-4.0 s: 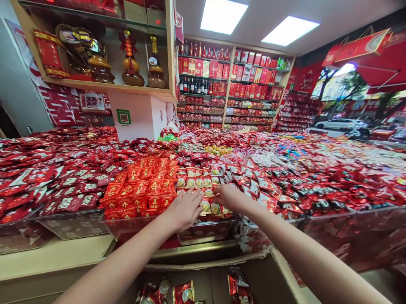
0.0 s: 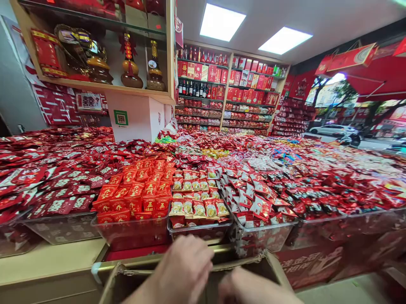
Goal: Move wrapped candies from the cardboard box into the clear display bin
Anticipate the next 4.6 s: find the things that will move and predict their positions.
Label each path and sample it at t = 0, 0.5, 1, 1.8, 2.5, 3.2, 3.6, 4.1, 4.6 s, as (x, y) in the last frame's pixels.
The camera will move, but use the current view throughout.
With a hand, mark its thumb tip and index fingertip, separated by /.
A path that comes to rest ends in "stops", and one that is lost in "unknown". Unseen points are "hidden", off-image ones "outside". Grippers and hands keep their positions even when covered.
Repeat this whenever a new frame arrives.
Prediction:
red and gold wrapped candy: hidden hidden outside (219, 280) (213, 285) (211, 289) (216, 231) (181, 182) (176, 187)

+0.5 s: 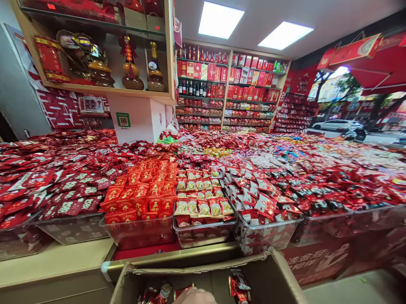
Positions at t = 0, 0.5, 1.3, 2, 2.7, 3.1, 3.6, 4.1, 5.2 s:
red and gold wrapped candy: hidden outside (226, 279) (221, 283) (219, 287) (222, 230) (185, 182) (181, 188) (182, 190)

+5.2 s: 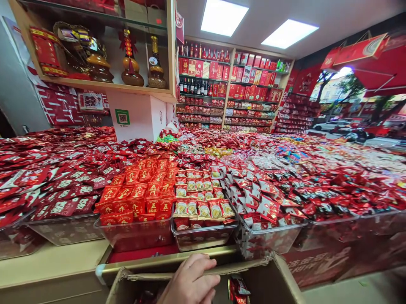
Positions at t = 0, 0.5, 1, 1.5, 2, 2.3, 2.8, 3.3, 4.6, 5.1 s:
red and gold wrapped candy: hidden (217, 288) (218, 271) (212, 271) (213, 274) (206, 192) (195, 188) (194, 190) stops
left hand: (205, 287)/(219, 282) outside/(217, 255) (224, 284)/(218, 265) (217, 269)/(206, 242) (218, 287)/(215, 253) (202, 233)/(203, 210) (204, 231)/(199, 209) (203, 231)/(198, 210) (203, 231)/(198, 209) (228, 287)/(235, 283)
right hand: (200, 282)/(197, 272) (223, 269)/(223, 274) (226, 273)/(229, 271) (229, 277)/(223, 266) (223, 283)/(223, 282) (210, 194)/(211, 195) (198, 187)/(200, 180) (197, 189)/(195, 183) (198, 187)/(197, 183) (210, 264)/(206, 260)

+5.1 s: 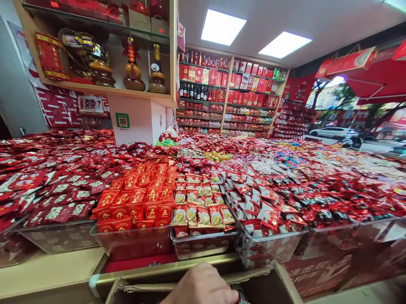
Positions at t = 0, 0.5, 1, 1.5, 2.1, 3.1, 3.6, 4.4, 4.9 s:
red and gold wrapped candy: hidden hidden (223, 266) (234, 266) (204, 193) stops
left hand: (230, 297)/(237, 293) (217, 270)/(227, 256) (225, 270)/(219, 242) (216, 255)/(221, 250) (208, 242)/(207, 219) (203, 245)/(207, 223) (199, 246)/(206, 230) (220, 251)/(215, 234) (222, 271)/(220, 242)

